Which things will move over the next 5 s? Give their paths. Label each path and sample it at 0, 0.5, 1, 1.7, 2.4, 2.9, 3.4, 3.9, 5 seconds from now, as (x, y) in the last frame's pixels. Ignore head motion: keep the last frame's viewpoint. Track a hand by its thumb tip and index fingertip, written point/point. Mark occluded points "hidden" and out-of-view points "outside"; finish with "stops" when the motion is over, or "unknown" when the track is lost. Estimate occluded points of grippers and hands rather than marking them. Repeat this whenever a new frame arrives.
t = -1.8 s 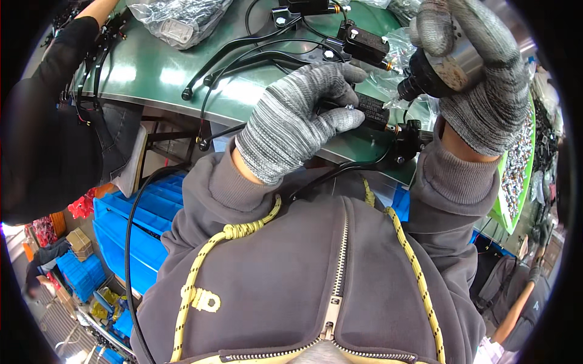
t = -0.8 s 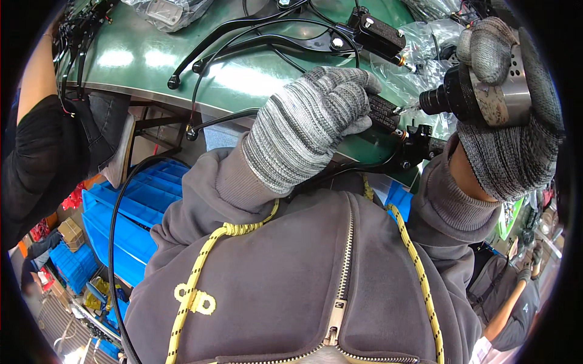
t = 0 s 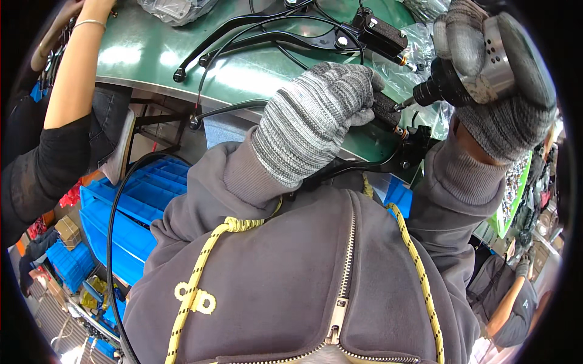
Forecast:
silver pneumatic screwdriver: (481, 77) (485, 85) (471, 41) (508, 67) (512, 86) (517, 86) (508, 71) (495, 87) (483, 86)
black brake lever assembly with reservoir: (383, 110) (385, 105) (385, 97) (384, 101) (386, 104) (387, 103) (382, 101) (389, 113) (389, 106)
left hand: (360, 115)/(364, 103) (366, 106)/(366, 95) (364, 93)/(362, 84) (372, 109)/(377, 76) (372, 118)/(379, 99) (378, 121)/(382, 95) (369, 118)/(371, 72) (375, 124)/(375, 82) (374, 118)/(375, 78)

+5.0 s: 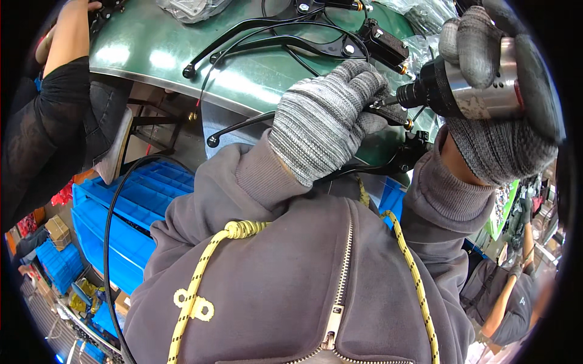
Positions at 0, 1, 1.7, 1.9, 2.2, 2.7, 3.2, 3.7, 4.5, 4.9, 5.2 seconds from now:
silver pneumatic screwdriver: (478, 91) (499, 97) (491, 97) (496, 69) (498, 36) (498, 34) (512, 55) (488, 40) (490, 86) (492, 89) (487, 83)
left hand: (375, 123)/(376, 85) (377, 115)/(380, 102) (378, 117)/(378, 107) (381, 115)/(380, 105) (368, 112)/(370, 102) (370, 116)/(369, 105) (370, 116)/(370, 105) (370, 111)/(371, 99) (381, 116)/(379, 105) stops

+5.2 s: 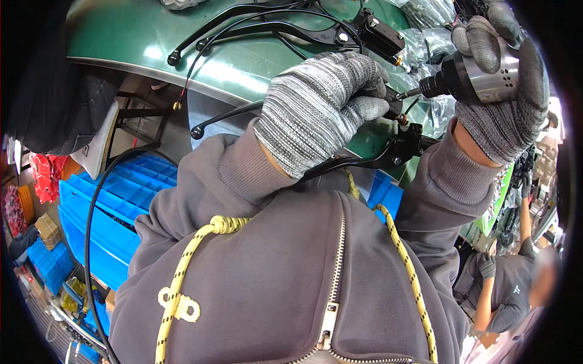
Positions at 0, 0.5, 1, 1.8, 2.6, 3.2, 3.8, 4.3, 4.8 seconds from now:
silver pneumatic screwdriver: (486, 77) (478, 77) (488, 73) (491, 14) outside (483, 27) (499, 85) (504, 98) (504, 104)
black brake lever assembly with reservoir: (391, 102) (391, 103) (386, 100) (375, 102) (373, 101) (384, 103) (388, 105) (387, 110) (387, 113)
left hand: (373, 109)/(370, 96) (373, 109)/(371, 96) (373, 109)/(369, 95) (365, 112)/(358, 98) (360, 111)/(359, 100) (365, 109)/(364, 97) (371, 115)/(370, 99) (368, 123)/(370, 107) (367, 126)/(367, 110)

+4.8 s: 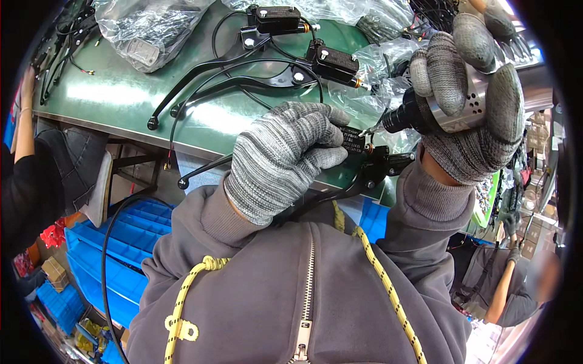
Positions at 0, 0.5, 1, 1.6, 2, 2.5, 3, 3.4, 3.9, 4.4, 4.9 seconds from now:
silver pneumatic screwdriver: (465, 107) (461, 111) (457, 111) (455, 109) (454, 109) (453, 111) (454, 121) (444, 110) (435, 109) (464, 112) (446, 110)
black brake lever assembly with reservoir: (352, 140) (349, 138) (349, 133) (351, 134) (353, 135) (354, 135) (356, 136) (353, 133) (351, 135) (345, 134) (339, 137)
right hand: (523, 110)/(502, 18) (511, 125)/(500, 35) (508, 123)/(494, 34) (501, 102)/(486, 28) (498, 108)/(482, 25) (494, 97)/(484, 36) (495, 107)/(485, 37) (489, 96)/(471, 19) (472, 67)/outside (541, 105)/(478, 12) (524, 99)/(452, 12)

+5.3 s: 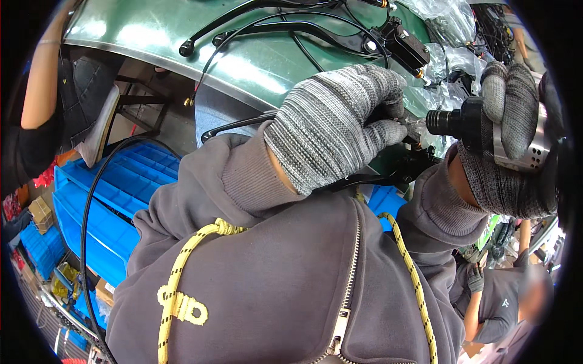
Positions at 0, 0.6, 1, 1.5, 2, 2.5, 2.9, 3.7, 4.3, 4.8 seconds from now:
silver pneumatic screwdriver: (515, 146) (512, 143) (510, 141) (507, 142) (502, 142) (501, 141) (498, 155) (494, 146) (501, 27) (516, 42)
black brake lever assembly with reservoir: (398, 120) (402, 122) (402, 125) (403, 126) (403, 125) (403, 125) (404, 128) (402, 124) (414, 109) (423, 119)
left hand: (389, 133)/(390, 112) (391, 135)/(399, 90) (399, 145)/(397, 95) (405, 146)/(405, 97) (408, 146)/(402, 96) (400, 143)/(396, 92) (400, 147)/(397, 97) (400, 139)/(395, 93) (390, 102)/(385, 61) (395, 91)/(389, 64)

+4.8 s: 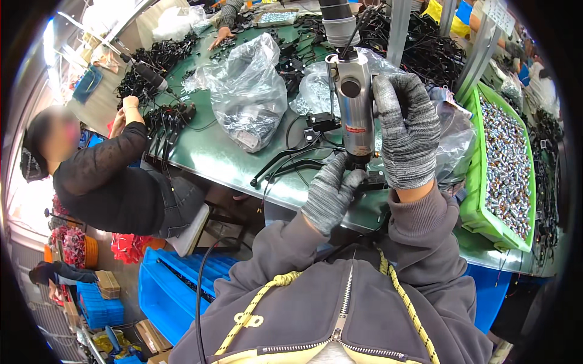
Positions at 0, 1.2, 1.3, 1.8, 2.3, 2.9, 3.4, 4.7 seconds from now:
silver pneumatic screwdriver: (355, 105) (379, 150) (385, 147) (371, 132) (394, 88) (390, 90) (408, 95) (391, 97)
left hand: (360, 174)/(356, 159) (377, 194)/(366, 166) (377, 194)/(367, 168) (374, 192)/(366, 169) (369, 179)/(364, 151) (354, 155)/(352, 142) (356, 157)/(354, 147) (356, 159)/(354, 149)
right hand: (377, 84)/(375, 85) (367, 123)/(363, 98) (367, 126)/(366, 104) (353, 101)/(357, 81) (385, 49)/(382, 39) (381, 60)/(378, 35) (422, 66)/(403, 53) (407, 60)/(380, 50)

